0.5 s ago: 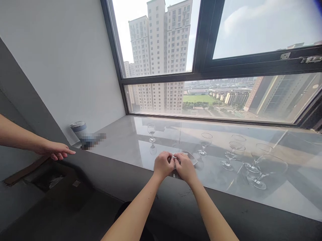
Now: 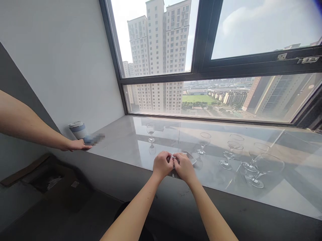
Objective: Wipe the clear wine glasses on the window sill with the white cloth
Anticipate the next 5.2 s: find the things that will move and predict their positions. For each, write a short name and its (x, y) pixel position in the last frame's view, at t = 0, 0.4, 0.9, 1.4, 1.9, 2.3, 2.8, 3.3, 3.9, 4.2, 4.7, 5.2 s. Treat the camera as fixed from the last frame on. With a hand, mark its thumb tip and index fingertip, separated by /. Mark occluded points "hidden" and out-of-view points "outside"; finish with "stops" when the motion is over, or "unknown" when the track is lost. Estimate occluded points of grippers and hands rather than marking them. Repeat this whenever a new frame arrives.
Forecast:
white cloth: (175, 161) (175, 160) (174, 160) (174, 160) (174, 160) (174, 160) (174, 160) (173, 161) (172, 160) (174, 167) (185, 153) (172, 144)
clear wine glass: (151, 133) (151, 133) (151, 133) (151, 133) (151, 133) (151, 133) (151, 133) (151, 133) (151, 133) (151, 131) (172, 151) (174, 157)
left hand: (171, 158)/(171, 159) (171, 158)/(171, 159) (171, 158)/(171, 159) (171, 158)/(172, 159) (171, 158)/(171, 159) (171, 158)/(171, 159) (171, 158)/(171, 159) (171, 158)/(172, 159) (154, 142)/(146, 137) (156, 135)/(147, 129) (175, 155)/(173, 152) (176, 160)/(178, 156)
right hand: (175, 158)/(172, 156) (176, 159)/(172, 156) (175, 159)/(172, 156) (175, 159)/(172, 157) (175, 159)/(172, 157) (175, 158)/(172, 156) (176, 158)/(172, 157) (175, 158)/(172, 157) (177, 162)/(174, 162) (182, 169)/(177, 170) (188, 152)/(192, 151) (178, 147)/(171, 138)

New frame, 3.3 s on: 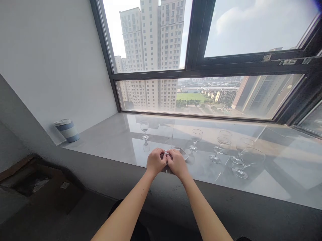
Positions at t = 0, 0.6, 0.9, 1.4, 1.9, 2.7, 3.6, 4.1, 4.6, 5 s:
white cloth: (167, 157) (166, 156) (169, 163) (179, 149) (167, 141) (167, 147) (165, 147) (166, 146) (167, 145) (173, 135)
clear wine glass: (145, 130) (145, 130) (145, 129) (166, 148) (168, 153) (169, 155) (168, 155) (167, 157) (168, 152) (167, 150)
left hand: (165, 154)/(165, 155) (148, 139)/(140, 134) (150, 132)/(141, 127) (169, 152)/(167, 149) (170, 156)/(171, 152) (171, 156)/(171, 157) (167, 157)/(167, 159) (167, 157)/(168, 161) (170, 156)/(169, 157) (169, 155)/(170, 153)
right hand: (169, 155)/(166, 153) (171, 158)/(168, 158) (175, 165)/(171, 166) (181, 148)/(185, 148) (172, 143)/(164, 135) (169, 149)/(161, 140) (169, 146)/(165, 142) (164, 153)/(159, 139) (164, 145)/(164, 138) (181, 128)/(183, 127)

